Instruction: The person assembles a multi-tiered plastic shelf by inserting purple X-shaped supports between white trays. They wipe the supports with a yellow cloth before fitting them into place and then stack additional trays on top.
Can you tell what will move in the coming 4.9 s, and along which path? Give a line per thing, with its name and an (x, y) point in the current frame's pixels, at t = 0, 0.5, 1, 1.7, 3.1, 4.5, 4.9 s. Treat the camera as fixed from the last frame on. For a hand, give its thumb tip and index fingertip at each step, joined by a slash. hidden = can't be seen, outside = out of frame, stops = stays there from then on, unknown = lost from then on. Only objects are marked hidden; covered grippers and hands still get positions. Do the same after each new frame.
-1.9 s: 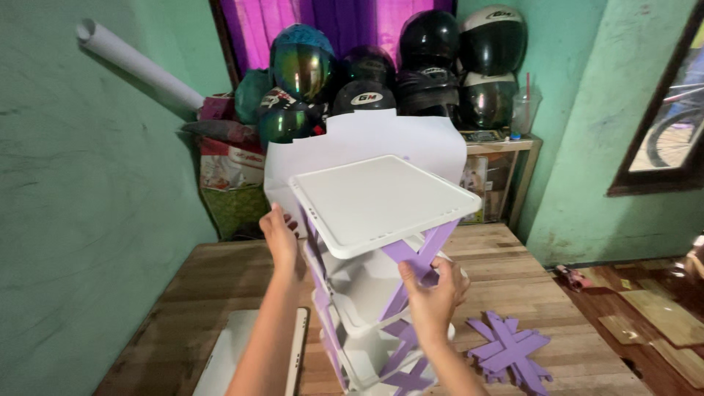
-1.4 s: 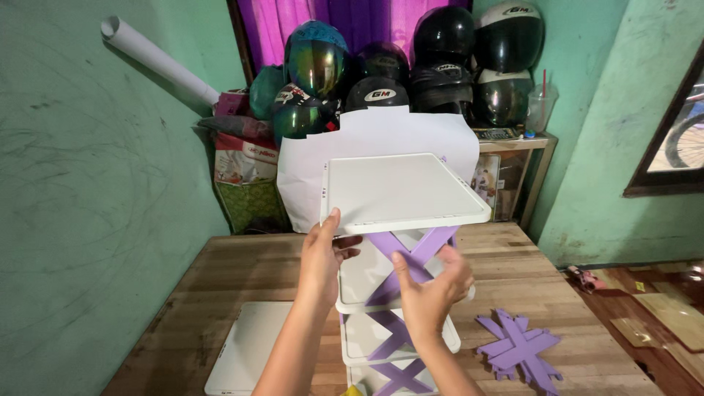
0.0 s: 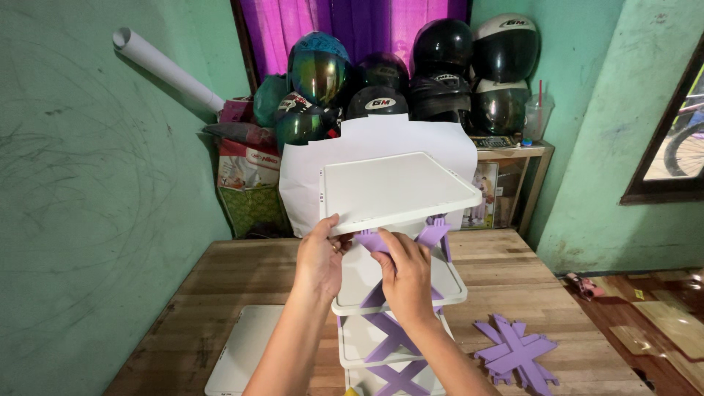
left hand: (333, 218)/(342, 219) (329, 221)/(339, 222) (339, 219)/(345, 223) (355, 214)/(357, 233) (361, 222)/(383, 230) (366, 219)/(377, 222) (369, 219)/(379, 230)
right hand: (374, 253)/(380, 231) (376, 254)/(384, 232) (375, 253)/(384, 233) (475, 210)/(458, 213) (457, 214)/(458, 215) (440, 212)/(429, 230) (440, 213)/(427, 225)

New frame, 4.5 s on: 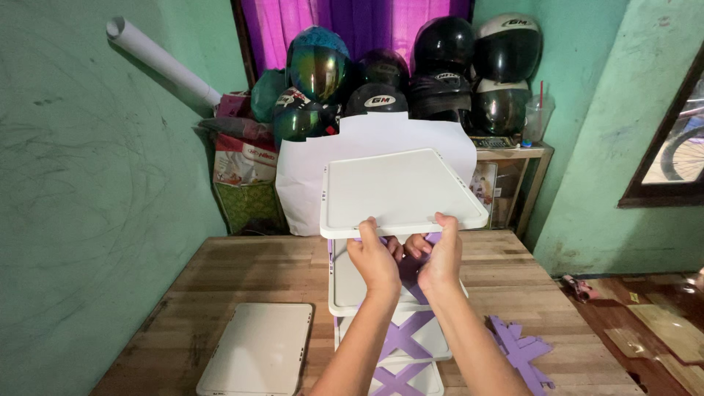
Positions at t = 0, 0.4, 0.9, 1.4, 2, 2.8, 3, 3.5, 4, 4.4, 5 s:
left hand: (366, 221)/(377, 223) (369, 220)/(379, 231) (350, 203)/(359, 224) (316, 181)/(329, 195) (319, 187)/(332, 189) (369, 207)/(373, 217) stops
right hand: (441, 215)/(429, 233) (441, 216)/(428, 228) (407, 232)/(382, 237) (431, 253)/(461, 234) (411, 246)/(452, 234) (395, 241)/(439, 235) (396, 242)/(439, 234) (395, 243)/(436, 234) (415, 236)/(434, 228) (475, 197)/(450, 204) (469, 202)/(443, 208)

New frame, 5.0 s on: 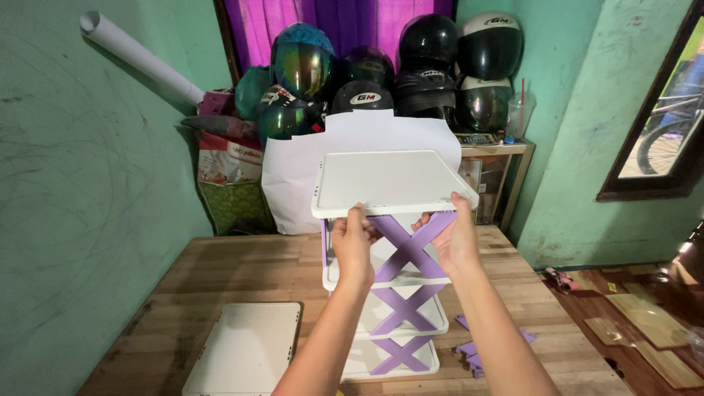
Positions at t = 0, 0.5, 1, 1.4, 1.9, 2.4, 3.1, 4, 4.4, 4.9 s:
left hand: (357, 204)/(361, 214) (377, 194)/(391, 206) (379, 201)/(390, 204) (374, 197)/(394, 204) (362, 200)/(391, 205) (310, 206)/(328, 216) (387, 224)/(391, 232) (359, 225)/(365, 233) (355, 195)/(363, 213) (366, 195)/(374, 211)
right hand: (456, 192)/(431, 199) (450, 192)/(432, 212) (451, 195)/(430, 204) (455, 193)/(430, 199) (443, 194)/(432, 208) (451, 193)/(434, 198) (427, 206)/(427, 213) (420, 194)/(395, 202) (422, 189)/(406, 203) (415, 194)/(410, 212)

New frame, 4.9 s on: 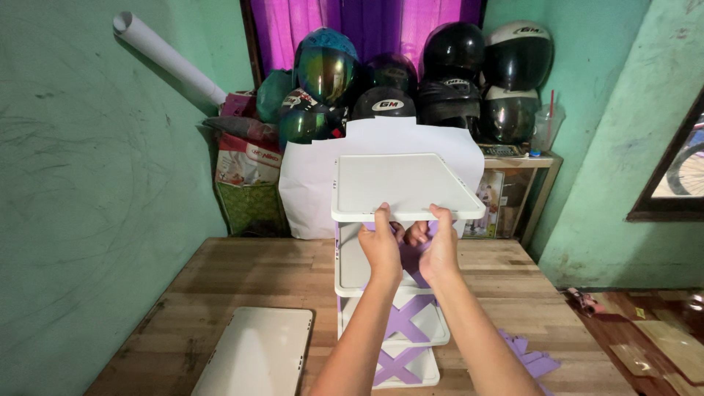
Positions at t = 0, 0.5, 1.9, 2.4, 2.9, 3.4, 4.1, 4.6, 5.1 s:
white and purple tiered plastic shelf: (398, 264) (400, 266) (400, 263) (403, 266) (391, 274) (408, 273) stops
left hand: (383, 205)/(390, 221) (382, 206)/(390, 222) (326, 215)/(356, 213) (345, 210)/(356, 216) (449, 274)/(449, 250) (369, 253)/(368, 248) (353, 202)/(373, 219) (355, 208)/(367, 220) (358, 210)/(375, 224)
right hand: (435, 206)/(428, 226) (436, 207)/(430, 229) (453, 228)/(448, 227) (394, 252)/(445, 238) (456, 244)/(478, 221) (471, 234)/(490, 222) (421, 205)/(408, 216) (421, 214)/(413, 232) (426, 215)/(419, 232)

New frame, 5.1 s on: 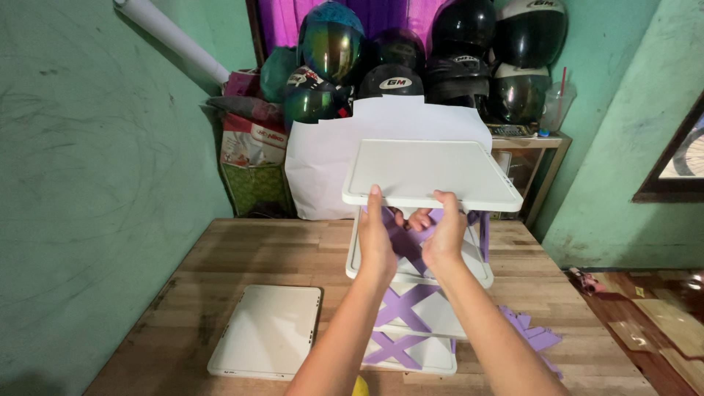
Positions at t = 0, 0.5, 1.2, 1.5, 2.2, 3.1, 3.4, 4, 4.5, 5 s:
white and purple tiered plastic shelf: (420, 251) (408, 253) (407, 256) (405, 252) (410, 244) stops
yellow cloth: (360, 387) (360, 387) (360, 387) (360, 387) (360, 387) (365, 384) (388, 377) (424, 368) (437, 395) (418, 327)
purple X-shaped support: (528, 341) (528, 341) (528, 341) (528, 341) (528, 341) (528, 341) (539, 338) (526, 345) outside (459, 365)
left hand: (373, 188)/(389, 202) (473, 243)/(463, 223) (348, 247)/(331, 227) (356, 254)/(337, 241) (377, 271)/(351, 260) outside/(359, 371) (388, 386)/(372, 372) (414, 376)/(408, 363) outside/(426, 383) (411, 354)/(391, 308)
right hand: (440, 192)/(433, 209) (482, 177)/(472, 187) (421, 281)/(463, 255) (444, 280)/(461, 251) (460, 250)/(464, 234) (528, 364)/(530, 356) (539, 372)/(559, 369) (520, 381)/(518, 379) outside (460, 329)/(429, 333)

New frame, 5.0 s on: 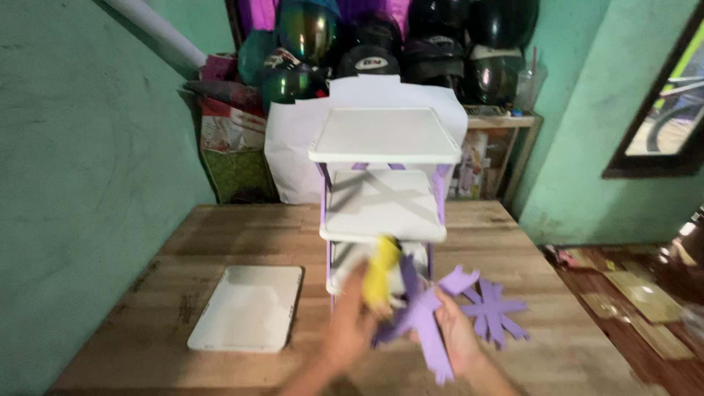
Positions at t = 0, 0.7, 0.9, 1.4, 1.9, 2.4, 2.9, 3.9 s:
yellow cloth: (382, 273) (390, 268) (376, 256) (405, 264) (415, 288) (401, 298) (406, 282) (390, 270)
purple X-shaped support: (422, 308) (401, 297) (394, 300) (412, 290) (418, 280) (422, 275) (414, 294) (401, 313)
left hand: (383, 307)/(364, 266) (399, 304)/(404, 272) (374, 286)/(385, 255) (409, 301)/(420, 272) (391, 328)/(423, 302) (385, 337)/(410, 311) (397, 324)/(412, 294) (379, 305)/(395, 272)
right hand: (431, 285)/(404, 291) (434, 272)/(387, 274) (434, 272)/(384, 282) (447, 265)/(406, 260) (461, 254)/(405, 251) (467, 256)/(413, 252) (454, 270)/(410, 271) (424, 281)/(387, 289)

